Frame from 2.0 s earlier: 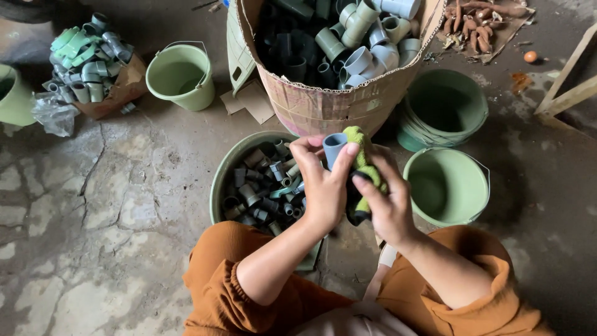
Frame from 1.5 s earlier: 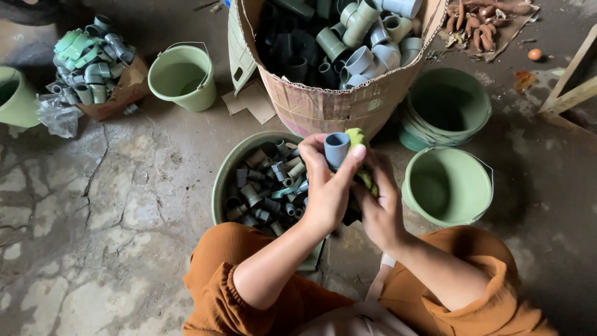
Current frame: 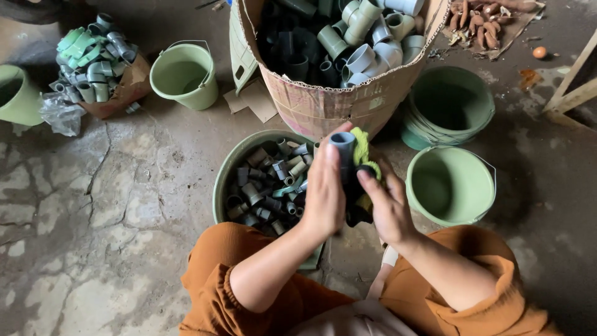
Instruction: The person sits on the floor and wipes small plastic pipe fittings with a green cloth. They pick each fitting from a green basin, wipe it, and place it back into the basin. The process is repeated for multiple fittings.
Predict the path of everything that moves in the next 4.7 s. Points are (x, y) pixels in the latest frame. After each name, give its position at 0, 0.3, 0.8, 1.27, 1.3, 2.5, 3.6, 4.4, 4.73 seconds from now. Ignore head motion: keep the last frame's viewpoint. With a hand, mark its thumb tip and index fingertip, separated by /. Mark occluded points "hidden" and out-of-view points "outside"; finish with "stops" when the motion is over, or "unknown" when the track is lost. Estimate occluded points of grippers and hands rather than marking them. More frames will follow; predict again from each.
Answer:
green cloth with black trim: (363, 173) (350, 183) (365, 186) (348, 166) (345, 167) (382, 149) (425, 135) (411, 132) (401, 138)
blue-grey pipe fitting: (342, 151) (326, 142) (340, 151) (322, 148) (320, 147) (320, 130) hidden hidden hidden
small grey-teal pipe fitting: hidden hidden hidden hidden hidden (323, 224) (323, 224) (323, 224) (339, 206)
left hand: (333, 143)/(345, 122) (322, 137)/(317, 140) (358, 155)/(340, 138) (308, 135)/(346, 141) (307, 136)/(348, 141) (336, 140)/(324, 121) (317, 251)/(316, 248) (327, 247)/(326, 237) (343, 207)/(338, 212)
right hand: (357, 168)/(352, 148) (346, 183)/(341, 158) (366, 166)/(355, 166) (343, 186)/(343, 161) (342, 188)/(338, 164) (381, 157)/(378, 137) (426, 112)/(427, 108) (410, 124)/(411, 108) (408, 123)/(403, 115)

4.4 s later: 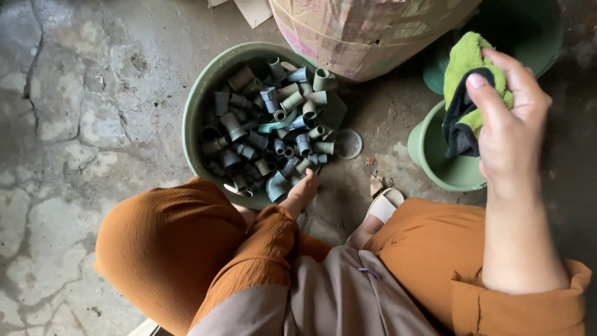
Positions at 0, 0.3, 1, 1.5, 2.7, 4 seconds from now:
green cloth with black trim: (469, 91) (454, 99) (435, 110) (403, 154) (375, 140) (406, 166)
small grey-teal pipe fitting: (317, 160) (336, 158) (329, 85) (363, 128) (333, 96) (377, 120)
left hand: (314, 190)/(314, 179) (342, 160)/(335, 163) (325, 83)/(316, 71) (383, 157)/(370, 112) (321, 84)/(346, 103) (393, 159)/(374, 102)
right hand: (474, 79)/(484, 52) (476, 79)/(468, 61) (398, 143)/(409, 113) (393, 144)/(393, 112) (363, 169)/(342, 156) (402, 143)/(396, 119)

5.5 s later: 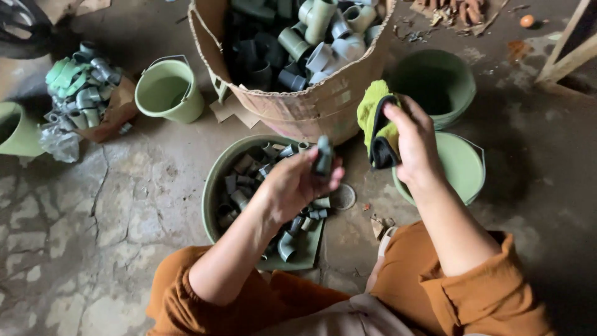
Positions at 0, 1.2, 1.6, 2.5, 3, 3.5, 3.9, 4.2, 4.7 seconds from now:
green cloth with black trim: (378, 123) (398, 133) (400, 126) (372, 139) (302, 156) (300, 159) (308, 155) (315, 173) (325, 179)
grey-green pipe fitting: (321, 203) (321, 203) (321, 203) (320, 185) (302, 164) (273, 132) (283, 139) (294, 152) (299, 158)
left hand: (312, 144)/(324, 149) (327, 239)/(327, 234) (336, 211)/(338, 201) (319, 195)/(317, 190) (295, 160)/(281, 132) (263, 141)/(255, 125) (277, 150)/(265, 131) (284, 162)/(275, 134) (284, 163)/(282, 133)
right hand: (380, 106)/(381, 94) (407, 107)/(406, 104) (407, 112)/(406, 102) (377, 121)/(375, 111) (317, 171)/(310, 147) (295, 186)/(289, 171) (308, 178)/(304, 152) (309, 168)/(312, 145) (321, 166)/(315, 150)

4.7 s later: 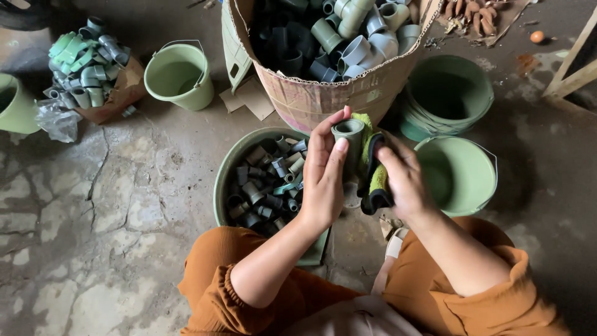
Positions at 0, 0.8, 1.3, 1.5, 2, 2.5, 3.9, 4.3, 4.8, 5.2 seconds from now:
green cloth with black trim: (372, 163) (359, 166) (351, 169) (362, 172) (361, 176) (367, 169) (363, 150) (369, 154) (382, 145) (423, 115)
grey-green pipe fitting: (348, 140) (335, 146) (329, 136) (339, 143) (339, 143) (349, 138) (331, 137) (309, 119) (357, 149) (340, 144)
left hand: (341, 141)/(340, 112) (339, 141)/(347, 120) (326, 135)/(317, 134) (327, 136)/(337, 133) (330, 141)/(330, 134) (354, 144)/(339, 133) (311, 120)/(339, 134) (323, 132)/(311, 112) (367, 161)/(356, 133) (334, 124)/(348, 136)
right hand: (372, 149)/(363, 133) (362, 158)/(357, 135) (352, 176)/(346, 151) (364, 159)/(353, 146) (361, 158)/(352, 144) (370, 151)/(361, 137) (353, 172)/(352, 144) (367, 158)/(362, 137) (380, 148)/(373, 128) (430, 96)/(428, 83)

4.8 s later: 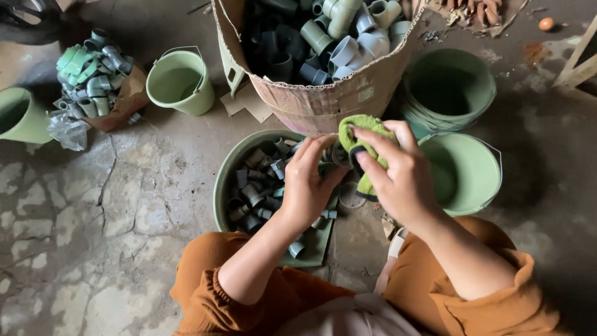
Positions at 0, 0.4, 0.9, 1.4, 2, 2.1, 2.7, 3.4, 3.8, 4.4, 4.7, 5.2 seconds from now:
green cloth with black trim: (365, 147) (410, 114) (411, 104) (413, 124) (403, 125) (402, 126) (387, 127) (344, 154) (337, 167) (339, 195) (347, 194) (365, 190)
grey-green pipe fitting: (337, 153) (323, 148) hidden hidden hidden hidden hidden hidden hidden hidden hidden hidden
large teal pipe elbow: (297, 247) (297, 247) (297, 247) (297, 247) (295, 240) (294, 241) (344, 209) (320, 183) (290, 164) (292, 143) (310, 135) (326, 157)
left hand: (350, 164)/(338, 136) (318, 127)/(335, 138) outside (316, 271)/(309, 262) (288, 259)/(306, 257) (291, 259)/(301, 256) (336, 213)/(336, 194) (312, 140)/(328, 153) (259, 132)/(304, 140) (300, 137)/(293, 129) (330, 170)/(300, 121) (330, 192)/(316, 140)
right hand: (363, 151)/(355, 131) (415, 95)/(414, 82) (420, 86)/(420, 72) (419, 99)/(425, 107) (405, 101)/(406, 105) (404, 101)/(402, 103) (405, 109)/(378, 106) (343, 162)/(337, 145) (338, 157)/(331, 144) (316, 162)/(320, 158) (325, 152)/(323, 165) (339, 157)/(336, 144)

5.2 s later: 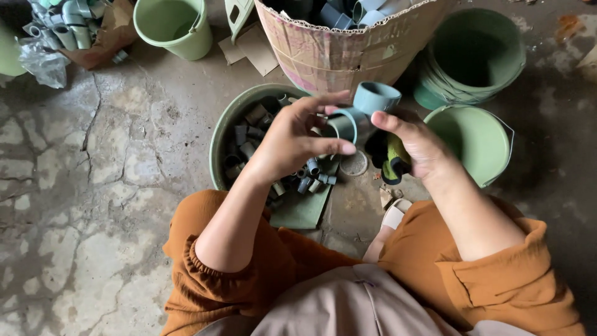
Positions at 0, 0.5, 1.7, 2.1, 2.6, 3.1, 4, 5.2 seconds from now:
green cloth with black trim: (390, 154) (395, 141) (393, 135) (389, 147) (385, 128) (358, 120) (377, 145) (339, 129)
large teal pipe elbow: (366, 110) (380, 95) (366, 104) (359, 107) (343, 121) (322, 103) (328, 108) (314, 102)
left hand: (355, 153)/(344, 93) (347, 122)/(341, 93) (265, 143)/(253, 141) (306, 94)/(304, 95) (315, 86)/(333, 92) (335, 96)/(310, 83) (323, 109)/(306, 79) (289, 85)/(317, 94)
right hand: (368, 114)/(361, 100) (378, 95)/(390, 83) (362, 124)/(387, 93) (353, 118)/(366, 98) (377, 97)/(379, 83) (353, 139)/(346, 108) (380, 130)/(370, 98) (354, 145)/(324, 133)

